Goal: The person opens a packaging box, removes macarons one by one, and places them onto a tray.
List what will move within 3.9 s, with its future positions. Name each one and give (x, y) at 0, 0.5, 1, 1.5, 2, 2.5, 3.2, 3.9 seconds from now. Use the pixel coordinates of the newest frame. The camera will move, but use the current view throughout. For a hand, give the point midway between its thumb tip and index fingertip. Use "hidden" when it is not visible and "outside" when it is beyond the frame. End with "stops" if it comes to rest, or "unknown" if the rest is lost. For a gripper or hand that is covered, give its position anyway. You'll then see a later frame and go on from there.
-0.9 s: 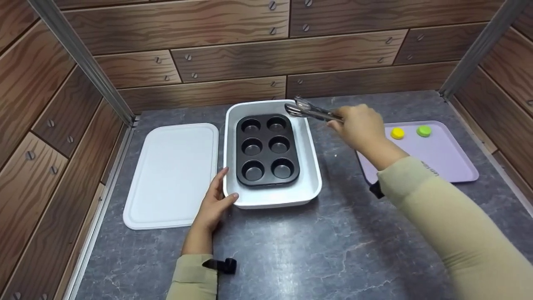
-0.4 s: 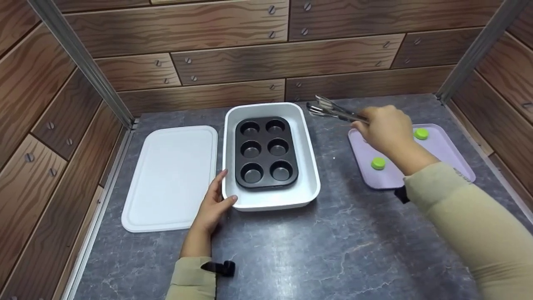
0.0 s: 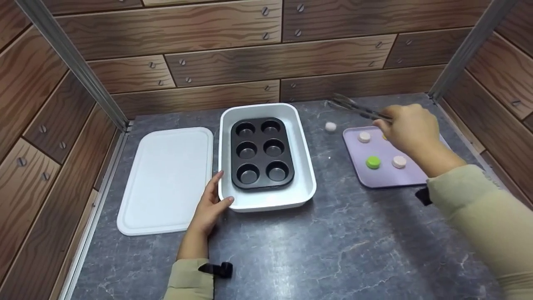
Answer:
metal tongs: (360, 110) (385, 119) (359, 108) (355, 105) (355, 105) (353, 105) (376, 107) (419, 125)
pale pink macaron: (331, 127) (344, 98) (344, 98) (345, 97) (344, 96) (342, 95) (359, 95) (393, 109)
right hand: (382, 123) (402, 133) (374, 122) (368, 122) (369, 121) (369, 121) (393, 122) (440, 142)

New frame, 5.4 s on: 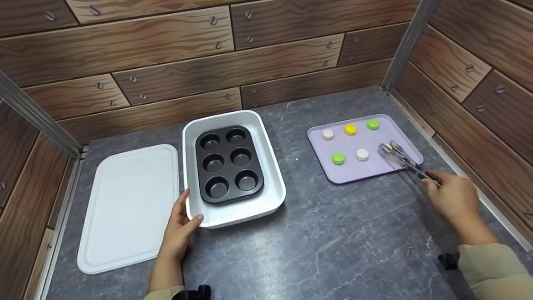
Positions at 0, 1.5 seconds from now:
metal tongs: (408, 163) (406, 178)
left hand: (206, 205) (234, 204)
right hand: (429, 178) (347, 179)

